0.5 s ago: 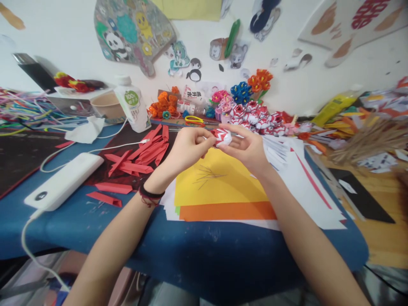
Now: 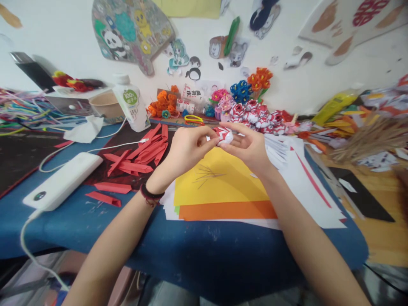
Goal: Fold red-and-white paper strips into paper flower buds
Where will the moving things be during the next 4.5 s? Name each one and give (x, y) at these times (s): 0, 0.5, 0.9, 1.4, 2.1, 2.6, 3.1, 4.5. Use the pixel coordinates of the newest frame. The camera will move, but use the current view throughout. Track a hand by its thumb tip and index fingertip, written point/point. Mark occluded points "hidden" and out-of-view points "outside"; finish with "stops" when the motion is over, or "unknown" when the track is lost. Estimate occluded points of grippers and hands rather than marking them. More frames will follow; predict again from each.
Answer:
left hand: (218, 140)/(216, 143) (220, 141)/(217, 143) (218, 141)/(214, 145) (217, 131)/(213, 134) (214, 139)/(212, 140) (214, 134)/(213, 137) (215, 133)/(212, 133) (220, 139)/(215, 139)
right hand: (220, 145)/(220, 125) (221, 146)/(220, 125) (220, 148)/(219, 127) (223, 145)/(220, 123) (221, 147)/(219, 126) (220, 147)/(221, 124) (223, 145)/(222, 122) (237, 128)/(218, 125)

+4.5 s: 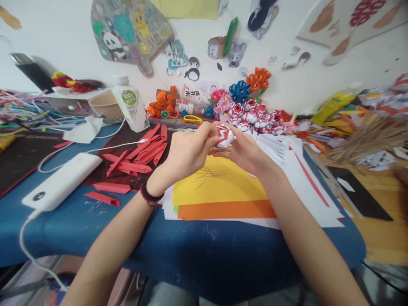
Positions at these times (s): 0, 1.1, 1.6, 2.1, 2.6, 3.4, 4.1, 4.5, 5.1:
left hand: (218, 139)/(213, 139) (222, 142)/(219, 143) (217, 140)/(213, 143) (216, 136)/(216, 139) (218, 136)/(215, 138) (222, 140)/(220, 144) (220, 141)/(217, 144) (220, 129)/(214, 135) (218, 138)/(216, 140)
right hand: (234, 128)/(216, 125) (224, 147)/(225, 123) (220, 148)/(225, 123) (225, 145)/(226, 117) (225, 145)/(225, 118) (224, 146)/(223, 120) (221, 148)/(221, 122) (226, 144)/(225, 115) (223, 150)/(219, 122)

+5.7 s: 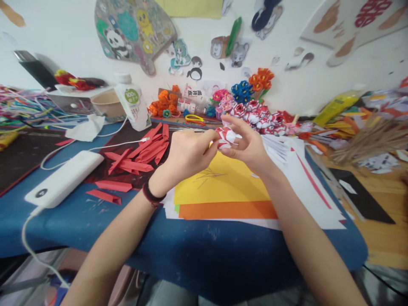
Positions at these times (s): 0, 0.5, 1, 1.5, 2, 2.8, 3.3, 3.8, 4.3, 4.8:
left hand: (216, 141)/(213, 144) (219, 136)/(216, 139) (219, 137)/(217, 140) (225, 140)/(221, 143) (222, 143)/(218, 146) (226, 140)/(219, 142) (227, 140)/(218, 142) (228, 136)/(221, 139) (226, 131)/(219, 140) (224, 129)/(219, 138)
right hand: (221, 153)/(221, 119) (226, 150)/(226, 114) (225, 149)/(223, 119) (224, 152)/(222, 123) (222, 155)/(220, 125) (231, 146)/(221, 116) (237, 136)/(227, 120) (234, 139)/(228, 120) (231, 137)/(228, 119) (225, 141)/(228, 121)

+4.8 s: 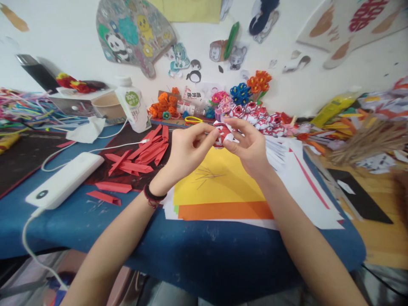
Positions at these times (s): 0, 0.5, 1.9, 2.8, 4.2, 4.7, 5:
left hand: (222, 131)/(217, 139) (220, 139)/(218, 140) (224, 141)/(218, 142) (214, 139)/(214, 143) (222, 141)/(219, 145) (222, 141)/(219, 145) (232, 140)/(220, 143)

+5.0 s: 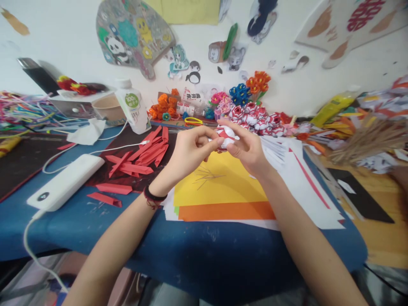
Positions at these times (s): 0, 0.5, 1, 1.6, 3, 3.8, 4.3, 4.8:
left hand: (232, 141)/(219, 144) (225, 138)/(215, 143) (221, 132)/(211, 138) (217, 139)/(217, 139) (213, 138)/(212, 140) (231, 140)/(220, 141) (234, 140)/(220, 142) (229, 139)/(219, 143)

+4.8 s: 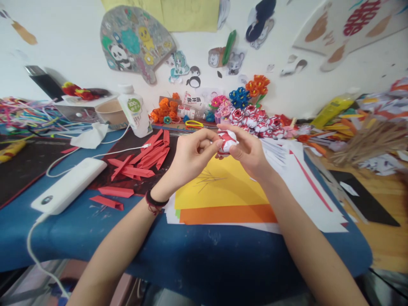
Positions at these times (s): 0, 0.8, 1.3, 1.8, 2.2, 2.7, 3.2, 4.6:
left hand: (229, 143)/(219, 147) (232, 143)/(219, 147) (221, 144)/(217, 147) (220, 140)/(217, 141) (219, 143)/(216, 143) (216, 145)/(213, 146) (217, 145)/(214, 146) (216, 141)/(215, 144)
right hand: (229, 148)/(219, 127) (229, 148)/(218, 128) (231, 140)/(219, 126) (232, 141)/(226, 124) (226, 147)/(226, 124) (222, 145)/(224, 130) (221, 146)/(224, 131) (223, 144)/(227, 133)

